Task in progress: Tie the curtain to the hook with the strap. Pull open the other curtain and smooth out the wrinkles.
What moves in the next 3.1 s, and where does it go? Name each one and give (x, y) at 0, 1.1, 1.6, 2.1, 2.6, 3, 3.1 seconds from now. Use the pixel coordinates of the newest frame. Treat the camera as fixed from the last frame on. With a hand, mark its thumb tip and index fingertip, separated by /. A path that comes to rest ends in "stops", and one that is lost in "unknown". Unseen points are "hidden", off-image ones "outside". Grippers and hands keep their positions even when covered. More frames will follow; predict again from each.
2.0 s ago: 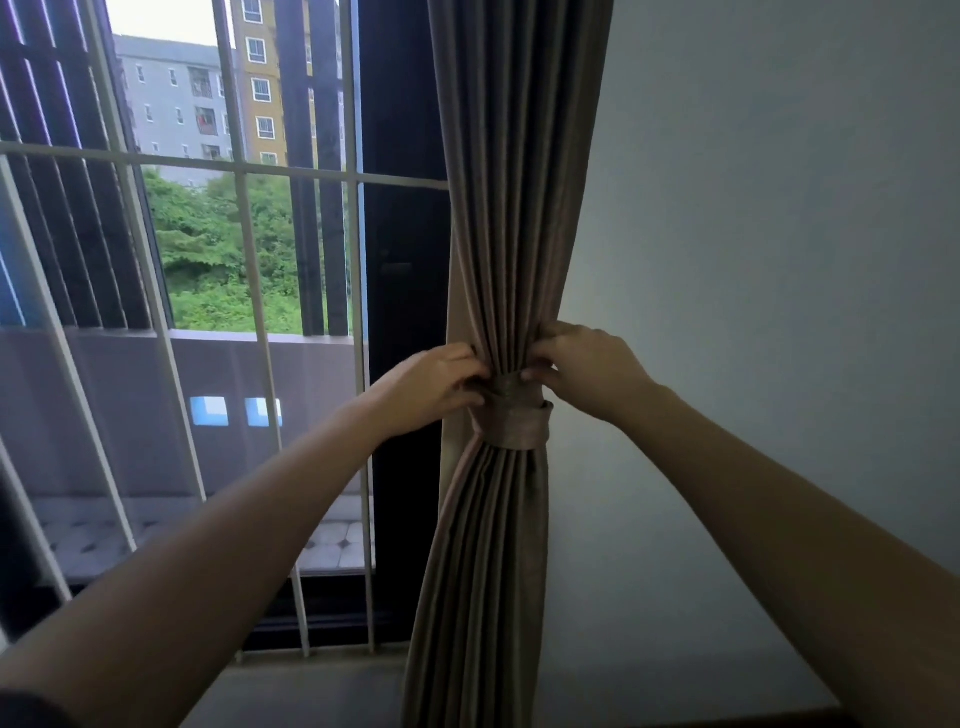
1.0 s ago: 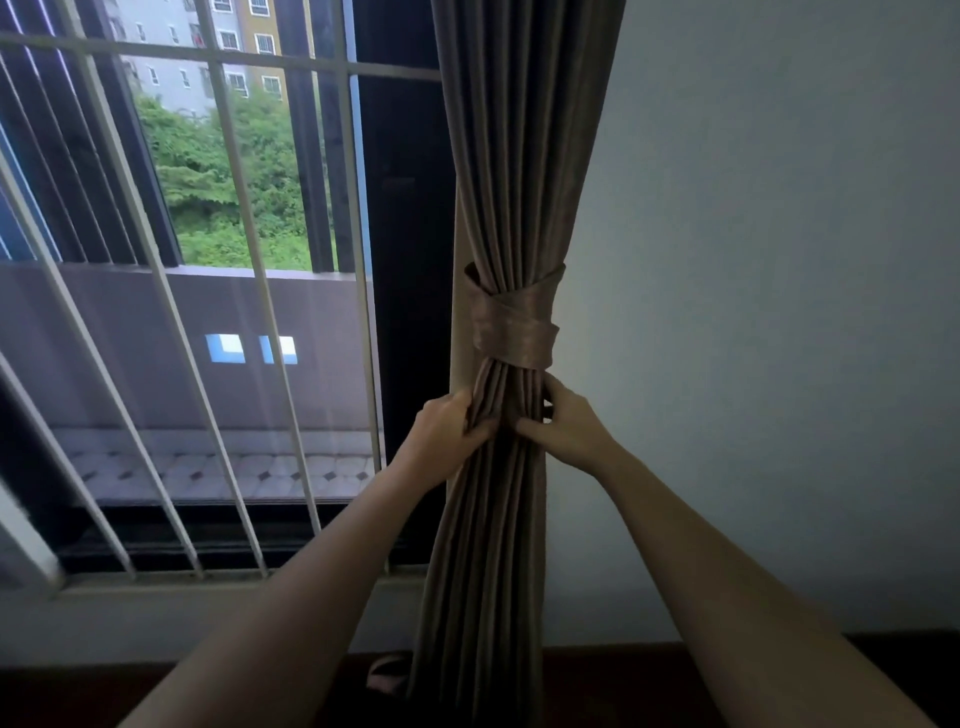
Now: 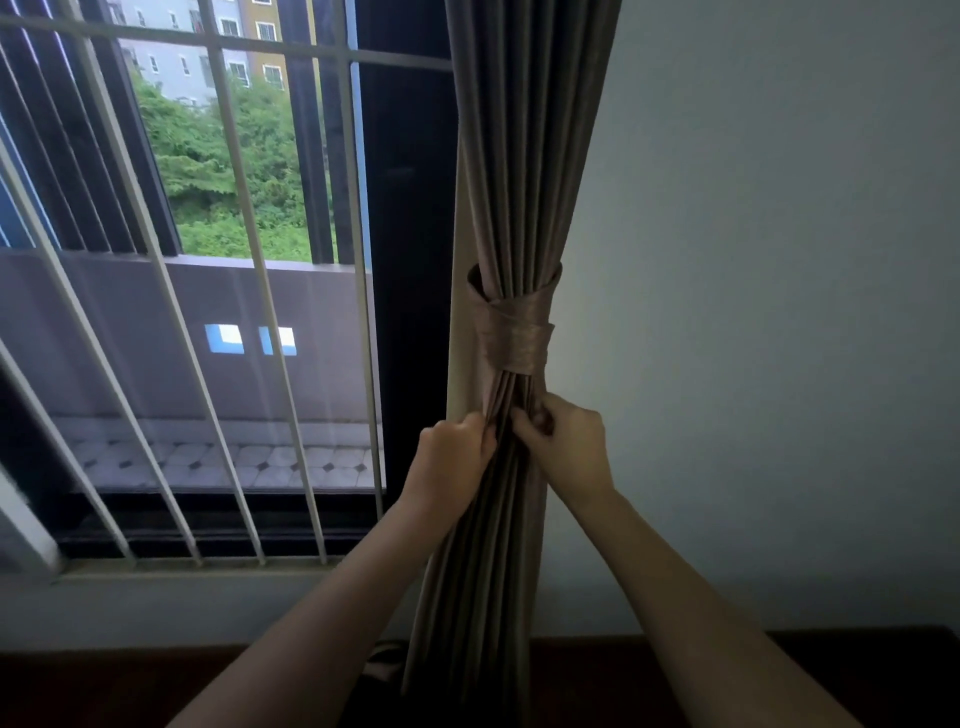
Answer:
brown pleated curtain: (511, 383) (495, 377) (494, 320) hidden hidden hidden hidden
left hand: (493, 418)/(482, 436) (425, 365)/(423, 359) (182, 327)/(170, 306) outside outside unknown
right hand: (516, 409)/(531, 425) (496, 365)/(503, 354) (205, 324)/(235, 294) outside outside outside outside

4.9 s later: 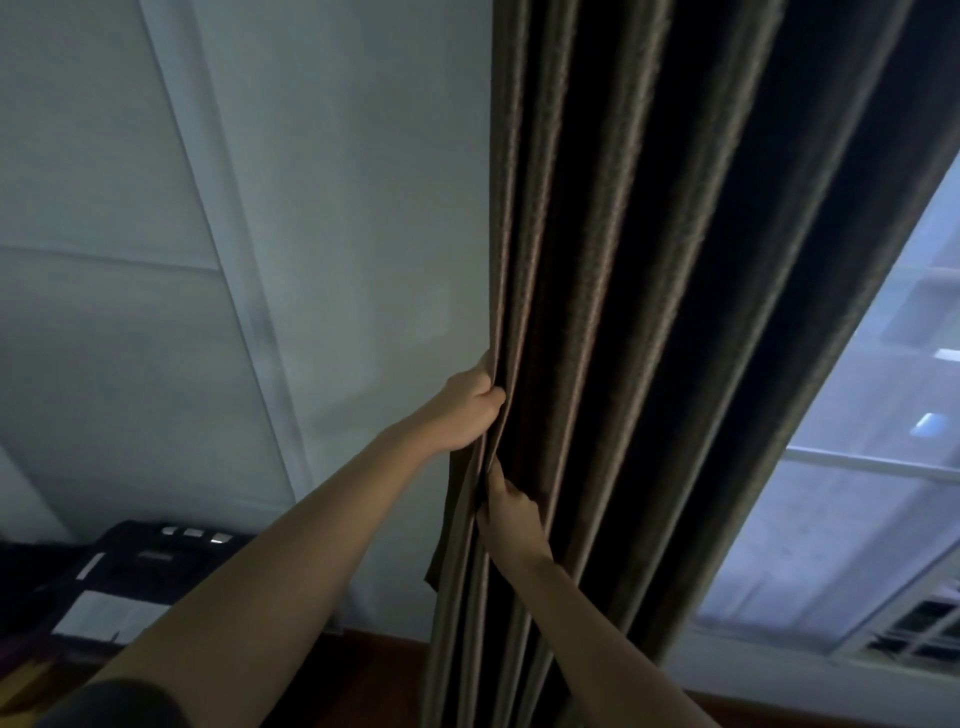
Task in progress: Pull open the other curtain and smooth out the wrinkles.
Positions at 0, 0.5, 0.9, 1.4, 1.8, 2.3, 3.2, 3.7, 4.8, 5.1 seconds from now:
brown pleated curtain: (645, 345) (607, 336) (591, 358) (606, 371) (615, 370) (607, 375) (625, 385) (616, 401) (643, 416) (595, 418)
left hand: (505, 390)/(524, 371) (440, 371)/(442, 375) (449, 369)/(454, 395) (477, 392)/(487, 393) (488, 398)/(476, 422) (483, 395)/(451, 427) (518, 402)/(510, 425) (532, 398)/(532, 416) (570, 402)/(556, 421) (577, 400)/(571, 425)
right hand: (486, 501)/(487, 439) (538, 384)/(589, 340) (509, 460)/(516, 394) (476, 522)/(474, 440) (469, 502)/(470, 439) (560, 426)/(570, 366) (604, 447)/(635, 400) (558, 512)/(562, 441) (706, 430)/(764, 381) (618, 521)/(602, 452)

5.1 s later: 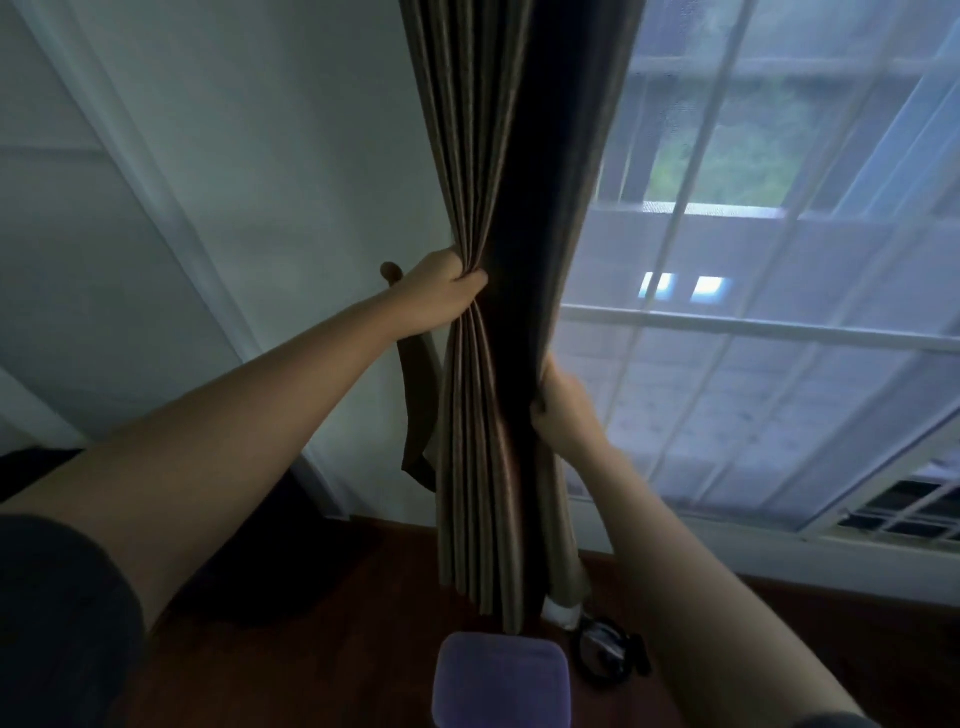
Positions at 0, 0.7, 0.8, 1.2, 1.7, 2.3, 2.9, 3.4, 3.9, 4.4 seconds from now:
brown pleated curtain: (510, 293) (507, 308) (508, 304) (495, 300) (477, 299) (482, 279) (487, 288) (484, 279) (483, 276) (485, 269)
left hand: (483, 271)/(472, 299) (533, 298)/(512, 312) (540, 307)/(508, 316) (468, 303)/(478, 300) (453, 286)/(463, 278) (467, 259)/(447, 262) (483, 280)/(491, 263) (527, 280)/(506, 279) (529, 286)/(492, 278) (530, 269)/(473, 248)
right hand: (541, 402)/(527, 332) (473, 433)/(486, 348) (477, 431)/(479, 351) (504, 327)/(534, 282) (510, 339)/(503, 324) (498, 328)/(514, 300) (509, 329)/(474, 343) (499, 335)/(463, 320) (484, 345)/(452, 329) (465, 333)/(436, 324)

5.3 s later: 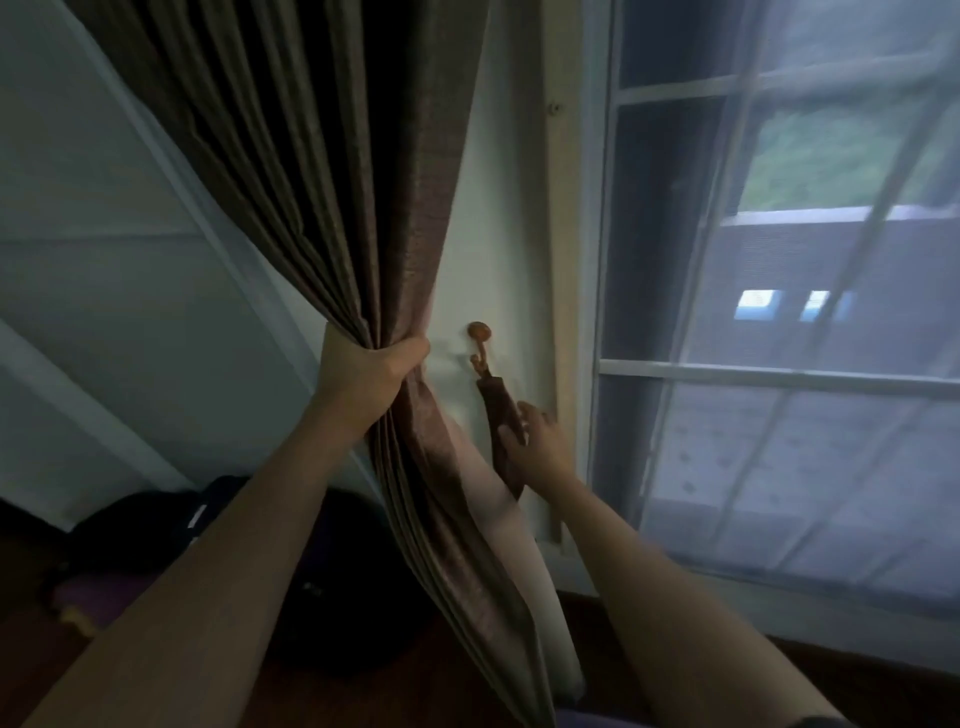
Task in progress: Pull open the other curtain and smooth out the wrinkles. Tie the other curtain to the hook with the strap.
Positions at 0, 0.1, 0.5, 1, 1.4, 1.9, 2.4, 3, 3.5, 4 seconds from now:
brown pleated curtain: (382, 323) (371, 325) (444, 305) (557, 303) (597, 279) (620, 286) (612, 298) (627, 301) (623, 321) (626, 330)
brown fabric tieback strap: (502, 435) (501, 438) (548, 434) (709, 419) (700, 428) (640, 393) (602, 451) (571, 402) (589, 383) (604, 385)
left hand: (419, 342)/(418, 320) (409, 338)/(409, 324) (483, 322)/(476, 298) (598, 326)/(581, 310) (629, 295)/(587, 271) (646, 297)/(617, 300) (654, 313)/(624, 296) (647, 337)/(637, 323) (575, 392)/(576, 383) (593, 401)/(629, 405)
right hand: (501, 425)/(518, 400) (491, 413)/(515, 384) (537, 410)/(543, 424) (649, 360)/(656, 374) (641, 362)/(639, 367) (627, 408)/(614, 382) (613, 408)/(600, 375) (598, 380)/(627, 373) (605, 399)/(633, 380) (603, 408)/(626, 386)

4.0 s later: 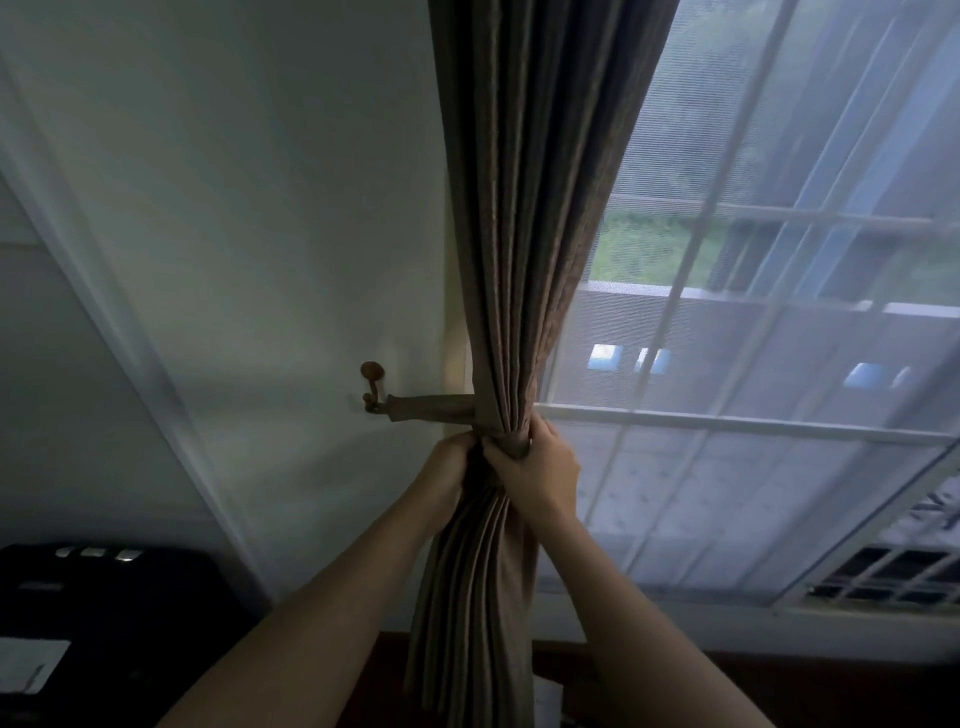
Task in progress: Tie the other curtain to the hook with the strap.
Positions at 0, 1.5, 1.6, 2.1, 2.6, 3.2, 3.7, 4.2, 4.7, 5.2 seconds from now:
brown pleated curtain: (507, 375) (501, 393) (500, 391) (494, 391) (496, 382) (494, 371) (503, 372) (504, 375) (495, 383) (481, 379)
brown fabric tieback strap: (487, 423) (499, 454) (500, 456) (498, 451) (495, 447) (485, 443) (495, 465) (458, 472) (424, 457) (408, 444)
left hand: (479, 437)/(509, 440) (469, 433)/(477, 436) (465, 433)/(481, 441) (532, 489)/(503, 512) (523, 468)/(519, 489) (509, 481)/(495, 484) (485, 516)/(466, 519) (379, 477)/(384, 474) (365, 416)/(357, 411) (365, 385)/(363, 386)
right hand: (487, 443)/(506, 423) (527, 420)/(517, 416) (526, 424)/(514, 422) (517, 422)/(501, 424) (480, 431)/(494, 420) (481, 411)/(505, 405) (489, 412)/(501, 398) (490, 420)/(498, 417) (472, 425)/(487, 417) (455, 410)/(477, 406)

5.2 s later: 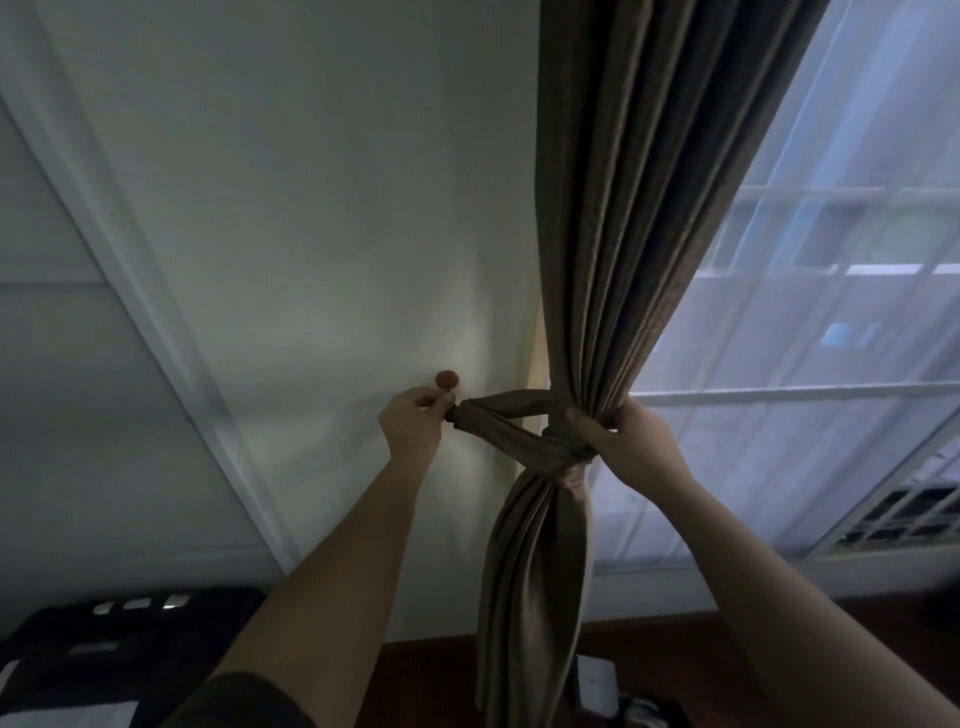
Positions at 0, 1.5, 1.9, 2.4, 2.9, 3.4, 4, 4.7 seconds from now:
brown pleated curtain: (590, 375) (555, 390) (566, 382) (570, 376) (562, 372) (570, 374) (548, 386) (554, 392)
brown fabric tieback strap: (533, 447) (575, 436) (575, 436) (574, 428) (570, 426) (556, 428) stops
left hand: (448, 394)/(443, 395) (546, 500)/(534, 503) (589, 513)/(578, 511) (543, 446)/(534, 432) (558, 421)/(539, 433) (531, 410)/(515, 414) (558, 497)/(529, 471) (561, 507)/(527, 488)
right hand: (572, 409)/(582, 402) (590, 489)/(583, 480) (606, 459)/(593, 454) (602, 425)/(598, 418) (593, 418)/(587, 423) (628, 389)/(622, 390) (572, 482)/(569, 456) (588, 494)/(596, 450)

